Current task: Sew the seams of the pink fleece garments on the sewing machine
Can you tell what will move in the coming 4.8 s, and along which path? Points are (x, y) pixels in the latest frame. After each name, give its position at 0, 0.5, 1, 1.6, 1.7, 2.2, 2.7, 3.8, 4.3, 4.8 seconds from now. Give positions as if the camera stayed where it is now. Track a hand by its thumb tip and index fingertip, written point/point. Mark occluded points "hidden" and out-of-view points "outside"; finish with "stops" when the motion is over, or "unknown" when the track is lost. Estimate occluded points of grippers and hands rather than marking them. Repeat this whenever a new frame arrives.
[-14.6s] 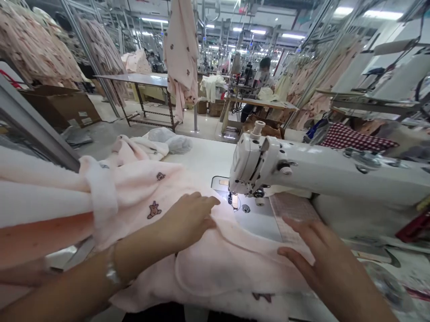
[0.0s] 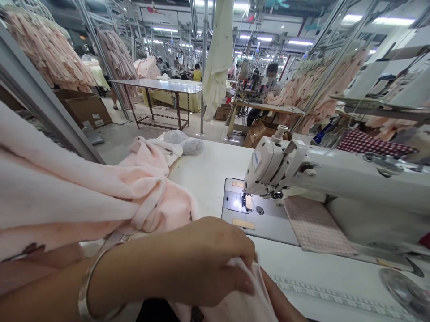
pink fleece garment with bear print: (144, 204) (142, 203) (162, 203) (163, 215) (164, 211) (176, 200) (183, 208) (186, 191) (183, 187) (175, 177)
left hand: (246, 287)/(245, 277) (227, 252)/(219, 263) (230, 199)/(231, 202) (238, 248)/(241, 228) (239, 233)/(242, 216) (242, 220)/(245, 208) (237, 233)/(237, 235) (240, 203)/(241, 205) (235, 195)/(238, 197) (239, 173)/(242, 172)
right hand: (247, 302)/(242, 263) outside/(237, 247) (258, 270)/(245, 252) (250, 217)/(250, 221) (256, 211)/(256, 214) (259, 206)/(261, 207) (251, 249)/(245, 245) (250, 226)/(241, 223) (243, 238)/(237, 226) (260, 215)/(246, 209)

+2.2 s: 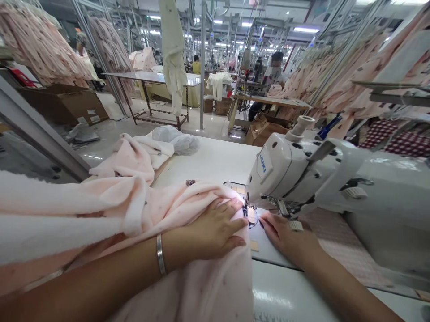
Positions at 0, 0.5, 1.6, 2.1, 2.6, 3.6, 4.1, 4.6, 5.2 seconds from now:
pink fleece garment with bear print: (158, 215) (166, 225) (171, 203) (167, 198) (160, 183) (167, 199) (168, 197) (173, 188) (176, 187)
left hand: (243, 240)/(246, 224) (235, 258)/(235, 263) (240, 218)/(241, 219) (234, 206)/(237, 208) (239, 177)/(243, 175) (230, 247)/(230, 245) (232, 241)/(234, 233) (240, 223)/(245, 203) (241, 224)/(235, 232)
right hand: (264, 219)/(265, 219) (254, 288)/(245, 280) (253, 251)/(241, 245) (243, 272)/(235, 253) (265, 234)/(248, 226) (242, 252)/(241, 255) (241, 258)/(237, 256) (252, 240)/(245, 238) (274, 217)/(264, 220)

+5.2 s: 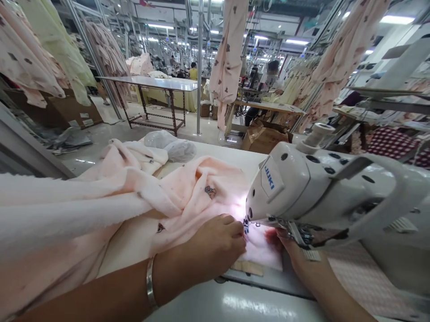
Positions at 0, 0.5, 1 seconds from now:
pink fleece garment with bear print: (168, 201) (172, 199) (149, 245)
left hand: (243, 245)/(236, 255) (246, 233)/(238, 239) (227, 295)/(218, 267)
right hand: (280, 235)/(268, 237) (272, 236)/(271, 240) (272, 255)/(264, 250)

